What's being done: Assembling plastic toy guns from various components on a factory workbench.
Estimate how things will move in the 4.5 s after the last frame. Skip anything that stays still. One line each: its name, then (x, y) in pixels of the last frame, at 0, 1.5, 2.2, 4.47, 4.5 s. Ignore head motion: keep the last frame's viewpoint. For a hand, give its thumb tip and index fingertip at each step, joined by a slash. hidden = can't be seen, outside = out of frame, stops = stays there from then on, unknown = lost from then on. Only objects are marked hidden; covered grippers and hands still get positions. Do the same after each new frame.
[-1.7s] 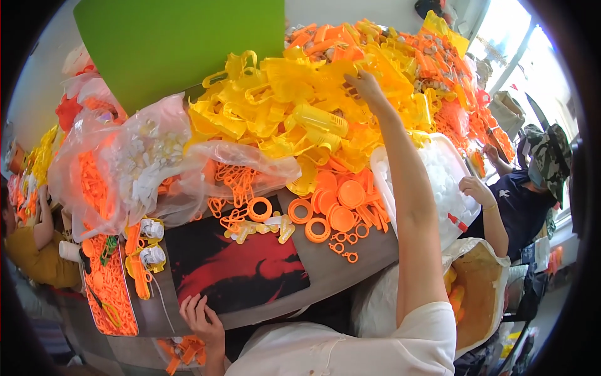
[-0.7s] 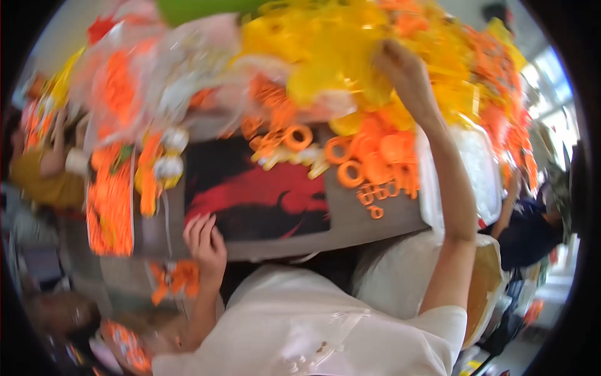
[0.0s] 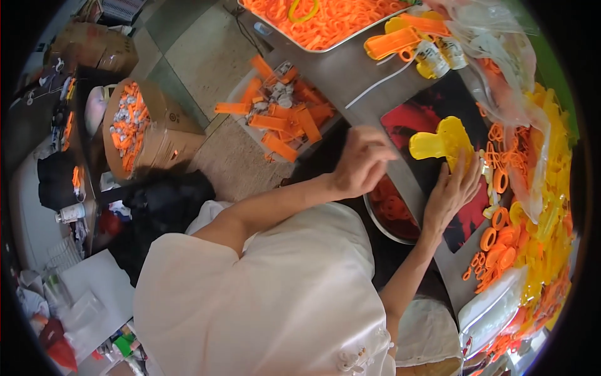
yellow toy gun shell half: (445, 143) (471, 168) (471, 168) (468, 152) (467, 152)
white motor unit wired to orange grip: hidden (397, 171) (427, 272) (446, 189) (447, 189)
left hand: (381, 154)/(389, 150) (397, 187)/(412, 158) (455, 261)/(475, 242) (451, 153)/(446, 147) (451, 153)/(446, 146)
right hand: (447, 164)/(464, 150) (428, 186)/(424, 170) (439, 264)/(440, 252) (469, 230)/(483, 226) (476, 226)/(489, 223)

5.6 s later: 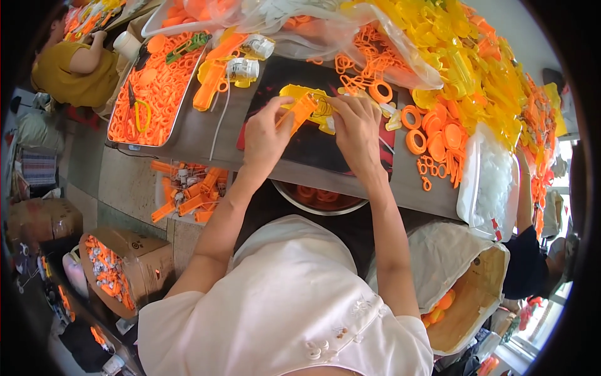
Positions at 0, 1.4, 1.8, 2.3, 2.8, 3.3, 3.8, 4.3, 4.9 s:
yellow toy gun shell half: (315, 102) (302, 96) (304, 100) (319, 107) (318, 106) (329, 123) stops
white motor unit wired to orange grip: (317, 113) (312, 109) (310, 109) (336, 128) (340, 122) (341, 111) (319, 97) (327, 103) (324, 98)
left hand: (293, 114)/(290, 100) (301, 123)/(290, 105) (299, 125)/(289, 105) (298, 120)/(289, 100) (298, 122)/(289, 102) (319, 119)/(327, 90) (320, 109)/(328, 83) (320, 110)/(331, 90) (321, 110)/(330, 88)
right hand: (336, 113)/(331, 100) (325, 108)/(320, 96) (325, 111)/(323, 97) (336, 140)/(335, 114) (344, 136)/(341, 114) (353, 104)/(352, 109) (357, 135)/(364, 124) (328, 120)/(334, 115) (322, 116)/(326, 108)

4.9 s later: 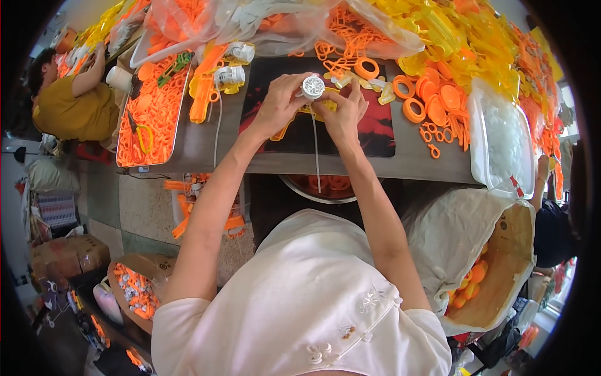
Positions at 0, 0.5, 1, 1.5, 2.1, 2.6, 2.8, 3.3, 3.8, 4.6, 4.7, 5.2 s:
yellow toy gun shell half: (317, 107) (321, 105) (324, 98) (324, 97) (320, 97) (322, 115) (337, 108) (322, 97) (321, 100) (325, 100) (324, 101) (300, 88)
white motor unit wired to orange grip: (312, 87) (315, 89) (318, 82) (325, 84) (325, 86) (327, 102) (339, 96) (335, 96) (337, 97) (337, 96) (336, 97) (317, 93)
small orange trigger ring: (434, 151) (434, 151) (434, 151) (434, 151) (434, 151) (406, 142) (394, 138) (358, 128) (327, 119) (316, 114) (314, 115) hidden
left hand: (311, 99)/(314, 76) (312, 97)/(316, 76) (311, 93)/(319, 71) (312, 93)/(328, 79) (310, 94)/(316, 80) (317, 110)/(319, 98) (328, 98)/(330, 84) (302, 99)/(305, 89) (307, 107)/(308, 92) (318, 109)/(305, 88) (318, 106)/(306, 87) (308, 101)/(302, 90)
right hand: (314, 105)/(317, 97) (323, 109)/(337, 86) (319, 114)/(341, 68) (321, 112)/(341, 66) (313, 110)/(337, 65) (402, 138)/(412, 125) (431, 149)/(433, 143) (359, 125)/(360, 118) (332, 132)/(334, 119) (322, 138)/(315, 123) (320, 136)/(315, 120) (326, 107)/(325, 85)

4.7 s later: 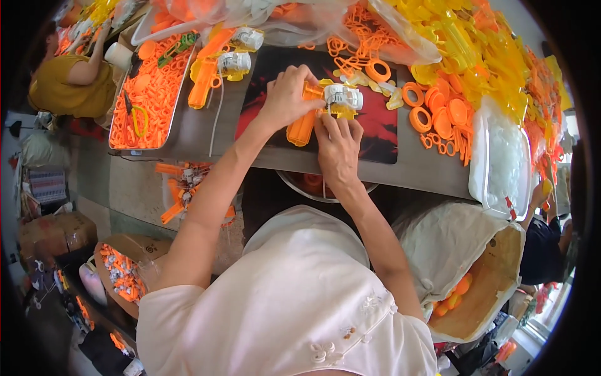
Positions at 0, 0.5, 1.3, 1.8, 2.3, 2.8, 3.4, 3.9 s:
yellow toy gun shell half: (331, 100) (308, 84) (316, 89) (298, 82) (294, 64) (290, 31) stops
white motor unit wired to orange grip: (343, 97) (325, 91) (325, 90) (323, 92) (323, 69) (311, 37) stops
small orange trigger ring: (319, 113) hidden hidden hidden hidden (291, 46) stops
left hand: (323, 103)/(313, 82) (313, 97)/(309, 86) (306, 101)/(321, 91) (299, 114)/(310, 105) (313, 111)/(312, 79) (296, 65)/(295, 49) (289, 67)/(285, 63) (286, 66)/(283, 63)
right hand: (322, 135)/(319, 118) (332, 105)/(333, 84) (325, 107)/(331, 87) (326, 107)/(332, 85) (325, 86)/(333, 65) (427, 71)/(435, 60) (481, 56)/(484, 54) (480, 61)/(486, 45)

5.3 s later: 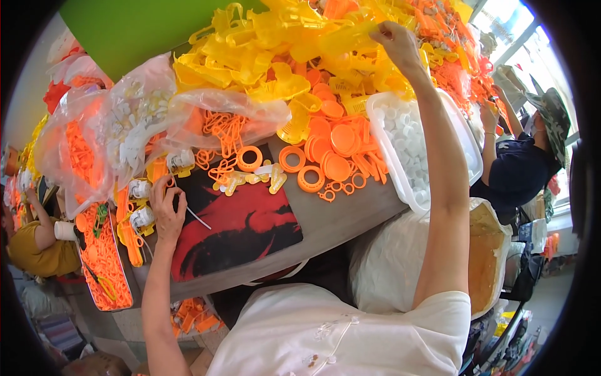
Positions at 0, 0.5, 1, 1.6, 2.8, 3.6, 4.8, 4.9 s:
right hand: (370, 36)/(379, 34) (404, 26)/(413, 27) (389, 43)/(396, 43) (337, 43)/(337, 22) (304, 21)/(307, 4) (244, 42)/(242, 40) (336, 13)/(335, 11) (380, 20)/(384, 21)

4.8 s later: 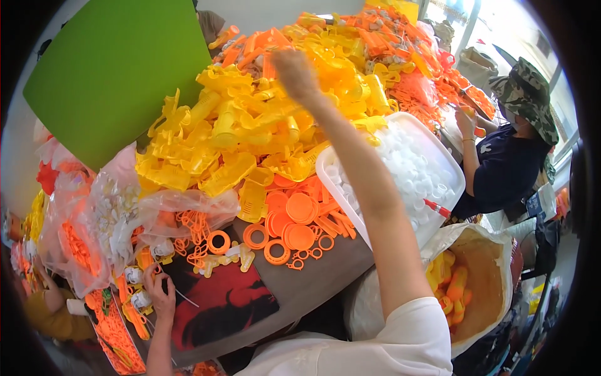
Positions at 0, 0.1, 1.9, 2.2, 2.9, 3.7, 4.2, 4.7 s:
yellow toy gun shell half: hidden hidden hidden (193, 264) (197, 344) (201, 286) stops
white motor unit wired to orange grip: hidden hidden hidden hidden hidden outside (188, 363) outside
left hand: (168, 279)/(165, 278) (168, 280)/(164, 279) (174, 273)/(169, 271) (163, 282)/(157, 279) (186, 360)/(181, 350) (203, 367)/(202, 365) (199, 355)/(197, 355) outside
right hand: (270, 69)/(270, 66) (318, 59)/(323, 58) (235, 43)/(250, 30) (179, 299)/(194, 302) (191, 287)/(197, 279) (213, 303)/(193, 294) (214, 298)/(203, 292) (213, 300)/(203, 297)

